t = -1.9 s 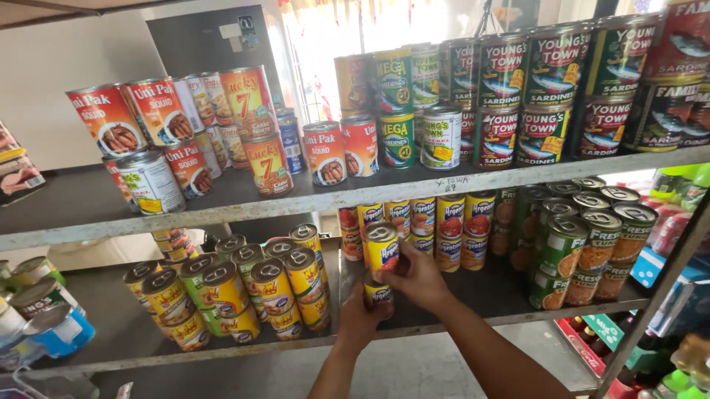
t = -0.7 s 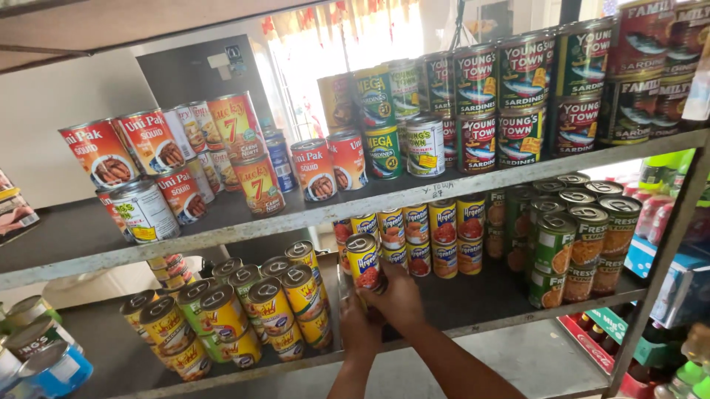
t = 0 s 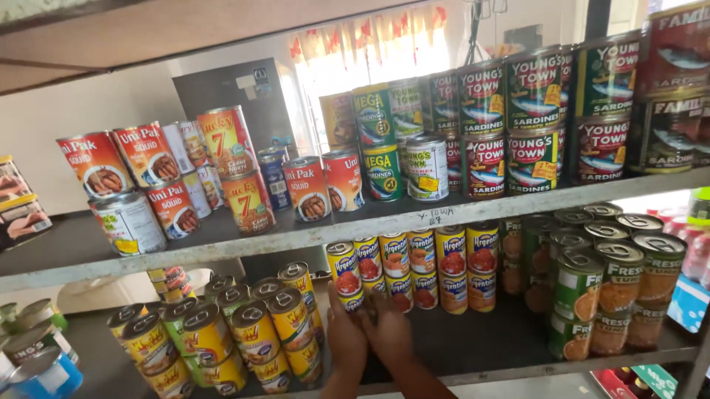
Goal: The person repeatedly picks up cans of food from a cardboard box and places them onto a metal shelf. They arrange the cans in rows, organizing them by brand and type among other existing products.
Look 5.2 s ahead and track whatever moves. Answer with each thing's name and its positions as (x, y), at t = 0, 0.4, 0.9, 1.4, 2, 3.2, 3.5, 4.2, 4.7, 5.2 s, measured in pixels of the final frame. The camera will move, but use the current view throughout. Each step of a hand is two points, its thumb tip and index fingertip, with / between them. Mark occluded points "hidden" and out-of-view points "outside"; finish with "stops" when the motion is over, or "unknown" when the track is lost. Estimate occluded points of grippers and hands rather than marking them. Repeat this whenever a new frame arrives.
yellow Argentina can: (344, 269) (343, 259) (350, 256) stops
yellow Argentina can: (353, 305) (350, 293) (351, 290) (357, 293) stops
left hand: (359, 311)/(324, 286) (355, 301)/(323, 274) (358, 300)/(325, 270) (414, 398)/(405, 362) outside outside outside outside outside outside
right hand: (358, 312)/(375, 289) (370, 308)/(375, 293) (369, 310)/(376, 290) (439, 385)/(435, 360) outside outside outside outside outside outside

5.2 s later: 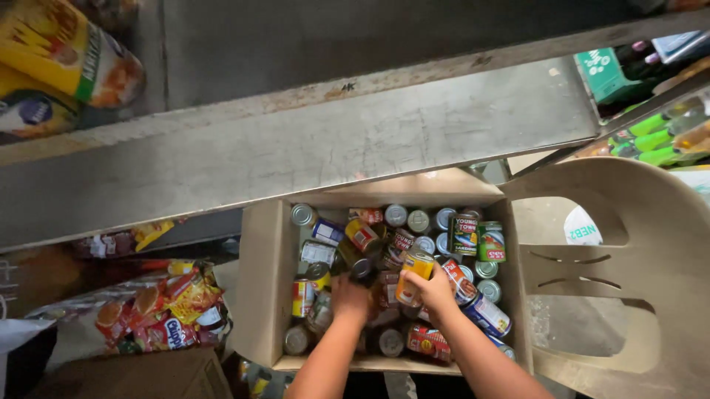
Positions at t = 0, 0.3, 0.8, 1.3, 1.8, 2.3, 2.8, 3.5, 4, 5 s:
yellow Argentina can: (414, 278) (423, 283) (396, 264) outside outside outside outside outside outside outside
yellow Argentina can: (357, 277) (356, 316) (319, 328) outside (326, 7) (365, 17) (357, 30) outside outside outside
left hand: (367, 296)/(360, 294) (350, 336)/(331, 329) (298, 344)/(347, 286) (362, 48)/outside (351, 46)/outside (385, 74)/outside (383, 80)/outside (487, 28)/outside outside (496, 2)/outside
right hand: (404, 272)/(411, 261) (413, 273)/(415, 266) (421, 280)/(389, 224) (452, 7)/outside (431, 45)/outside outside outside outside outside (563, 82)/outside

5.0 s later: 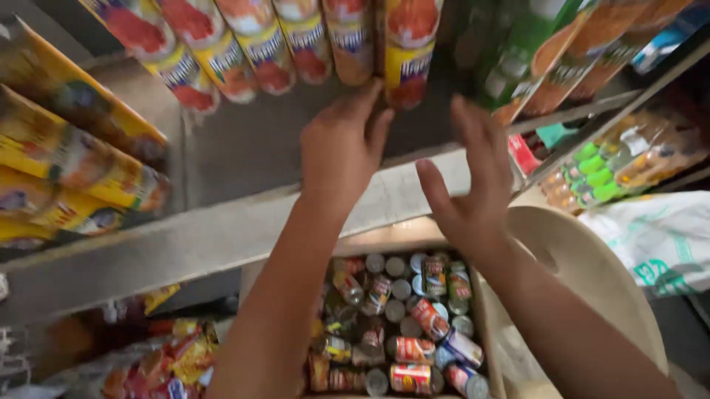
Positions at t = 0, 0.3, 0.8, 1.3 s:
orange Uni Pak squid can: (428, 318) (428, 318) (425, 297) (406, 289)
red and yellow can: (414, 379) (414, 379) (424, 354) (409, 344)
left hand: (388, 112)/(380, 75) (405, 275)/(405, 266) (419, 373)/(408, 318) (337, 324)/(320, 309)
right hand: (423, 158)/(460, 106) (429, 281)/(427, 269) (427, 316)/(438, 289) (428, 307)/(421, 298)

